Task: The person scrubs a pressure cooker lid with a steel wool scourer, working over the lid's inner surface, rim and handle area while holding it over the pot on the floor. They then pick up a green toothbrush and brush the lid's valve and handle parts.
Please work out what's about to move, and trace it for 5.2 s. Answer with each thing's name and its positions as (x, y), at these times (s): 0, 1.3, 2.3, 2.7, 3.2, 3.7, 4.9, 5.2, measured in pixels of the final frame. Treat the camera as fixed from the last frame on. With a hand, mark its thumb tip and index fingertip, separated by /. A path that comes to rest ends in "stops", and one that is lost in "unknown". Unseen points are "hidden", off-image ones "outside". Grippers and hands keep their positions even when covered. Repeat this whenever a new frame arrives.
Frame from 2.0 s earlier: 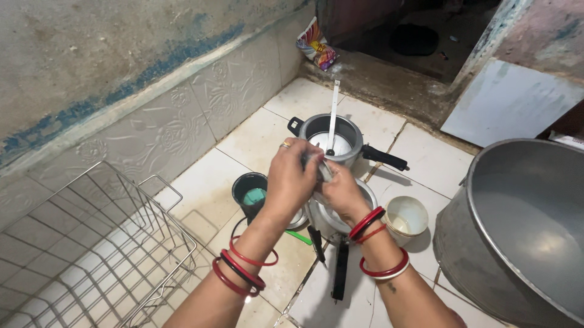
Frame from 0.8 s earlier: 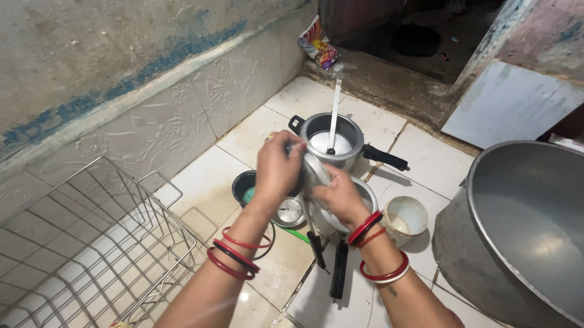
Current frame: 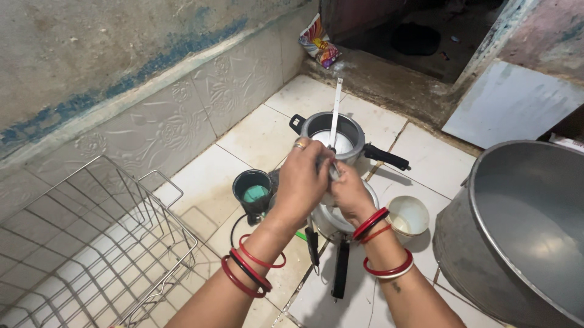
aluminium pressure cooker lid with long black handle: (332, 177) (321, 176) (306, 174) (310, 174) (312, 173) (311, 179) (301, 188) (301, 185)
dark steel wool scourer: (319, 161) (305, 158) (284, 153) (291, 148) (295, 150) (293, 155) (288, 156) (290, 161)
left hand: (327, 161)/(325, 157) (315, 148)/(312, 146) (294, 141)/(291, 139) (300, 140)/(293, 128) (304, 143)/(298, 131) (304, 148)/(299, 145) (299, 144)/(293, 137) (285, 144)/(293, 147)
right hand: (324, 181)/(316, 160) (321, 192)/(313, 166) (308, 193)/(301, 169) (312, 192)/(306, 167) (312, 191)/(304, 166) (306, 196)/(299, 170) (302, 207)/(296, 186) (299, 203)/(289, 174)

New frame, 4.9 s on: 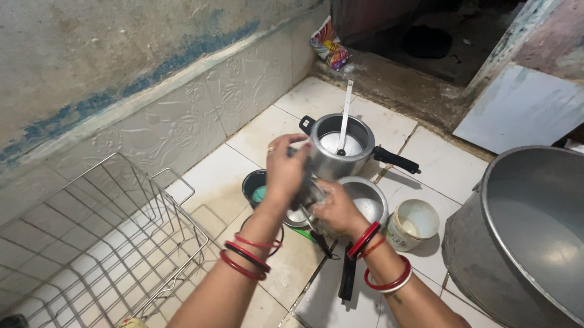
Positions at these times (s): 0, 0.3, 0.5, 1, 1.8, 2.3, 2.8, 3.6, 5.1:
aluminium pressure cooker lid with long black handle: (309, 189) (309, 185) (321, 186) (319, 186) (297, 190) (303, 187) (305, 188) (293, 187) (299, 188)
dark steel wool scourer: (297, 157) (299, 161) (314, 167) (315, 163) (283, 178) (288, 173) (286, 157) (280, 175) (285, 176)
left hand: (308, 145)/(303, 137) (294, 145)/(303, 148) (324, 164)/(326, 159) (328, 160)/(317, 155) (295, 148)/(299, 141) (295, 150)/(299, 139) (296, 154)/(296, 135) (281, 149)/(280, 137) (291, 154)/(297, 138)
right hand: (310, 208)/(304, 186) (307, 204)/(298, 175) (307, 195)/(300, 181) (307, 195)/(304, 176) (305, 214)/(294, 194) (311, 210)/(296, 192) (307, 207)/(295, 187) (298, 207)/(287, 188) (307, 210)/(296, 193)

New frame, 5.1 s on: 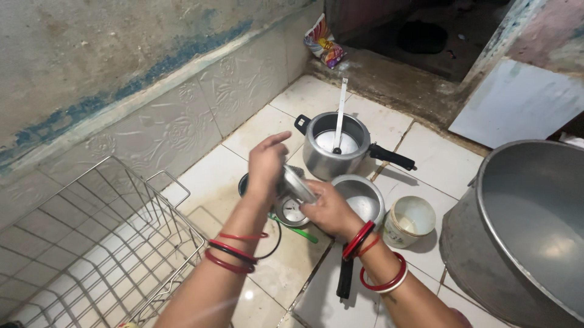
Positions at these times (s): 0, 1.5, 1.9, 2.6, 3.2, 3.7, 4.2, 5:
aluminium pressure cooker lid with long black handle: (293, 187) (303, 188) (289, 185) (271, 154) (273, 140) (274, 134) (267, 152) (294, 125)
dark steel wool scourer: (278, 175) (286, 161) (263, 181) (246, 168) (255, 154) (288, 167) (253, 149) (309, 158)
left hand: (284, 153)/(290, 137) (299, 154)/(294, 157) (260, 149)/(268, 162) (227, 143)/(242, 151) (231, 134)/(246, 140) (278, 154)/(274, 162) (231, 129)/(244, 133) (310, 160)/(297, 156)
right hand: (301, 209)/(290, 192) (300, 204)/(291, 189) (307, 208)/(295, 193) (285, 197)/(297, 181) (304, 185)/(300, 206) (304, 178)/(301, 194) (289, 193)/(289, 210) (318, 176)/(312, 195)

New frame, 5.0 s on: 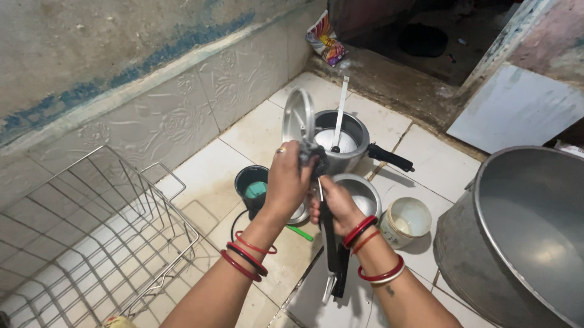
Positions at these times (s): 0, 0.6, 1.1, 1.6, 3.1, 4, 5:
aluminium pressure cooker lid with long black handle: (298, 124) (320, 151) (323, 149) (331, 155) (313, 155) (313, 125) (290, 188)
dark steel wool scourer: (313, 157) (335, 181) (339, 185) (320, 148) (342, 163) (335, 115) (309, 166)
left hand: (314, 159)/(302, 154) (335, 191)/(330, 176) (336, 180)/(337, 174) (313, 132)/(317, 122) (328, 182)/(342, 157) (333, 136)/(341, 99) (321, 163)/(308, 157)
right hand: (321, 175)/(314, 194) (343, 160)/(322, 169) (369, 155)/(329, 168) (379, 158)/(333, 165) (325, 189)/(329, 189) (334, 148)/(327, 150) (305, 198)/(301, 182)

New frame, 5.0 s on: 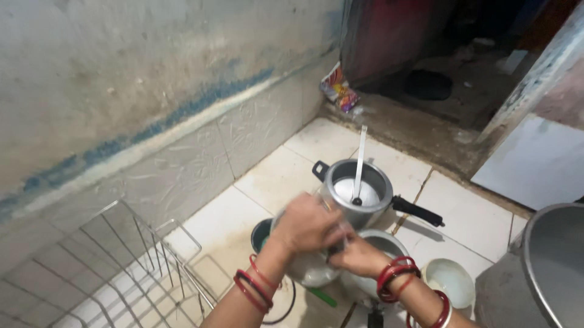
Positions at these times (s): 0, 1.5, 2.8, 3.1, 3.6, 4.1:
aluminium pressure cooker lid with long black handle: (310, 248) (325, 210) (314, 211) (328, 194) (354, 179) (355, 184)
dark steel wool scourer: (334, 230) (312, 193) (313, 197) (313, 182) (342, 190) (353, 202)
left hand: (348, 228)/(333, 218) (308, 172)/(311, 173) (313, 173)/(310, 181) (299, 163)/(285, 162) (349, 207)/(354, 193) (346, 212)/(354, 204)
right hand: (328, 261)/(322, 241) (332, 236)/(327, 212) (328, 239)/(322, 223) (335, 214)/(331, 213) (379, 184)/(357, 190) (381, 186)/(359, 194)

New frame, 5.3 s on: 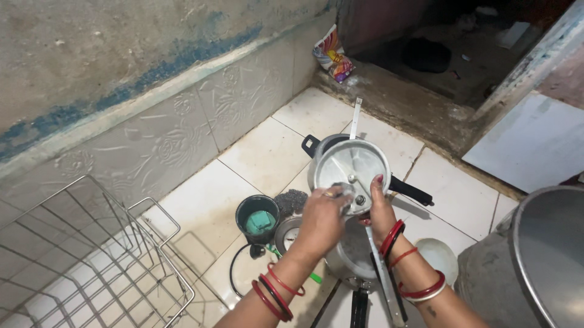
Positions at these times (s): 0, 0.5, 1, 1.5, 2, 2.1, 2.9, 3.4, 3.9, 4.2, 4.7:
aluminium pressure cooker lid with long black handle: (352, 177) (348, 179) (333, 181) (334, 184) (336, 188) (336, 184) (332, 182) (332, 184) (340, 180) (341, 180) (328, 189)
dark steel wool scourer: (343, 194) (354, 200) (332, 187) (332, 193) (322, 194) (321, 186) (330, 192) (325, 189) (332, 195) (331, 197) (309, 183)
left hand: (337, 209)/(349, 194) (342, 209)/(357, 198) (334, 191)/(331, 184) (335, 196)/(332, 186) (319, 176)/(315, 173) (316, 170)/(317, 164) (338, 192)/(335, 183) (332, 183)/(323, 175) (336, 197)/(333, 189) (334, 197)/(330, 188) (318, 179)/(311, 174)
right hand: (379, 177)/(355, 191) (376, 179)/(356, 194) (346, 189)/(340, 193) (350, 188)/(343, 197) (358, 185)/(346, 214) (365, 179)/(347, 205) (356, 183)/(342, 194) (352, 185)/(343, 193) (367, 178)/(351, 202) (369, 177)/(351, 205) (353, 186)/(339, 204)

